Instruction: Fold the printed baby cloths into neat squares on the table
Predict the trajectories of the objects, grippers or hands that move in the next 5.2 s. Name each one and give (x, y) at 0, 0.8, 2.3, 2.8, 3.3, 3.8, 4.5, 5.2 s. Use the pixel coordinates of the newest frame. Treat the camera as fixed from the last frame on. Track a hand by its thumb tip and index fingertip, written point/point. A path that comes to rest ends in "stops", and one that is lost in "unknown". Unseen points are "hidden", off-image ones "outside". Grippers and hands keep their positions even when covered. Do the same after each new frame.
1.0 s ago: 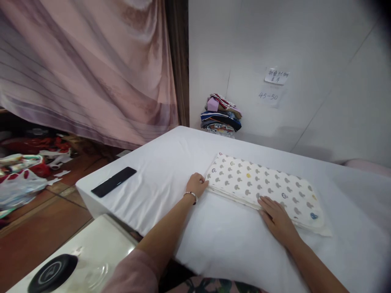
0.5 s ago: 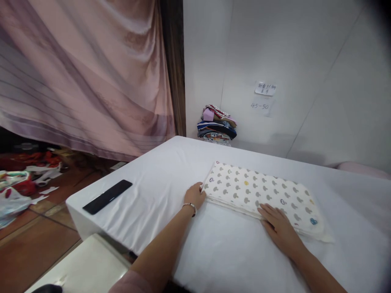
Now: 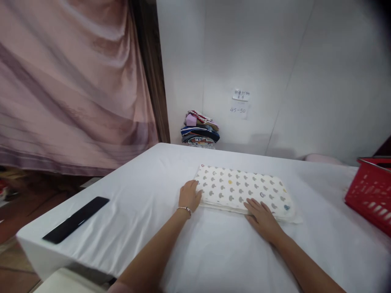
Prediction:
left hand: (199, 191)/(198, 182) (208, 193)/(204, 184) (208, 193)/(204, 184) (208, 193)/(204, 184) (209, 193)/(203, 184) stops
right hand: (247, 216)/(243, 204) (223, 175)/(227, 168) (231, 174)/(234, 167) (203, 172)/(207, 164) (197, 176)/(199, 170) (236, 186)/(237, 181) (293, 202)/(296, 209) (290, 204)/(293, 203)

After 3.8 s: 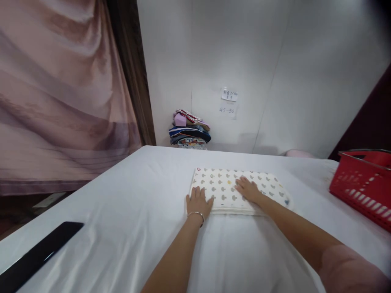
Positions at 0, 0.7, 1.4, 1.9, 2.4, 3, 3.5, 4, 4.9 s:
white mushroom-print baby cloth: (237, 191) (237, 191) (239, 190) (244, 196) (248, 198) stops
left hand: (211, 198)/(203, 189) (212, 195)/(204, 187) (214, 196)/(205, 187) (217, 206)/(207, 194) (244, 216)/(245, 215) (246, 213)/(246, 217) (247, 217)/(246, 218) (246, 215)/(245, 219) (245, 218)/(245, 219)
right hand: (237, 187)/(236, 182) (293, 197)/(296, 204) (291, 200)/(292, 198) (304, 211)/(306, 201) (290, 220)/(281, 218) (293, 223)/(284, 221) (291, 226)/(284, 222) (292, 222)/(284, 219) (282, 223)/(274, 218)

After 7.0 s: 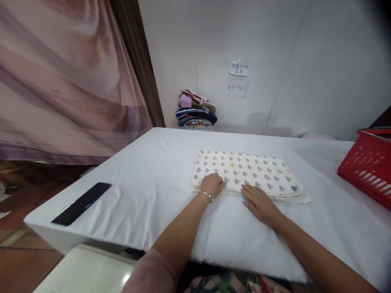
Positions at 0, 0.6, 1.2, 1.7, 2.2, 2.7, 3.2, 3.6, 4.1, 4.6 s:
white mushroom-print baby cloth: (244, 174) (246, 175) (246, 175) (246, 175) (245, 176) (243, 174) (241, 173) (242, 172) (261, 164) (270, 172)
left hand: (224, 182)/(221, 186) (199, 187)/(201, 184) (209, 186)/(211, 188) (207, 189)/(209, 189) (201, 181)/(199, 188) unknown
right hand: (246, 203)/(240, 189) (243, 192)/(236, 190) (227, 187)/(224, 190) (225, 190)/(221, 191) (225, 190)/(222, 193) (235, 173)/(229, 170) (238, 166)/(237, 159) (237, 166)/(236, 160) (275, 151)/(261, 150) (291, 162)/(273, 165)

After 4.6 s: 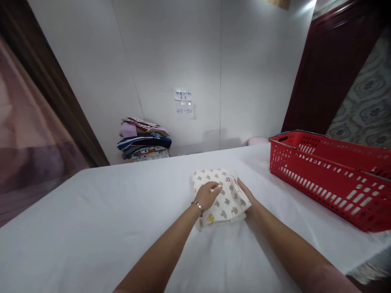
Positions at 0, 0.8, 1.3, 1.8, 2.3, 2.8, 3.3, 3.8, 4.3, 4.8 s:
white mushroom-print baby cloth: (221, 196) (223, 194) (223, 195) (223, 197) (224, 198) (221, 198) (198, 200) (195, 200) (198, 200) (201, 201)
left hand: (221, 188)/(220, 186) (223, 204)/(219, 196) (220, 200)/(218, 195) (201, 172)/(200, 170) (203, 174)/(201, 176) (208, 191)/(197, 185) (182, 190)/(178, 183) (190, 231)/(196, 219) (197, 232)/(198, 218) (166, 208)/(161, 200)
right hand: (236, 180)/(223, 186) (233, 184)/(239, 176) (235, 182)/(235, 171) (234, 183)/(232, 174) (235, 184)/(231, 176) (233, 183)/(232, 175) (226, 185)/(225, 177) (218, 181)/(218, 178) (221, 183)/(220, 182) (222, 186)/(221, 185)

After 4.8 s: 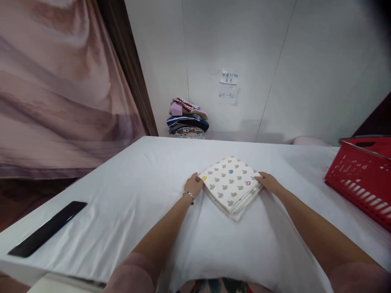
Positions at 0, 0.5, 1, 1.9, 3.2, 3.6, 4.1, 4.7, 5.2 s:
white mushroom-print baby cloth: (232, 185) (231, 187) (230, 187) (226, 190) (229, 188) (229, 186) (228, 188) (227, 187) (226, 185)
left hand: (201, 180)/(197, 173) (199, 172)/(202, 169) (200, 175)/(200, 168) (201, 176)/(202, 171) (200, 172)/(204, 169) (200, 170)/(202, 170) (197, 171)/(200, 168) (214, 190)/(216, 182) (228, 208)/(230, 198)
right hand: (256, 177)/(254, 176) (258, 190)/(258, 185) (212, 210)/(206, 194) (227, 179)/(227, 177) (215, 201)/(214, 190) (216, 214)/(211, 197) (220, 214)/(209, 205) (221, 215)/(213, 203) (263, 188)/(262, 191)

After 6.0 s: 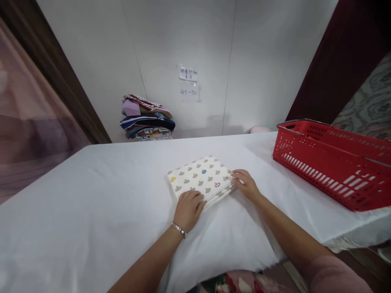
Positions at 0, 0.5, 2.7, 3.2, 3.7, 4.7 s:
white mushroom-print baby cloth: (202, 181) (203, 180) (204, 187) (191, 157) (198, 188) (200, 200)
right hand: (234, 179)/(230, 175) (232, 183)/(228, 184) (210, 164)/(211, 158) (207, 142)/(205, 135) (224, 192)/(220, 182) (219, 183)/(219, 174)

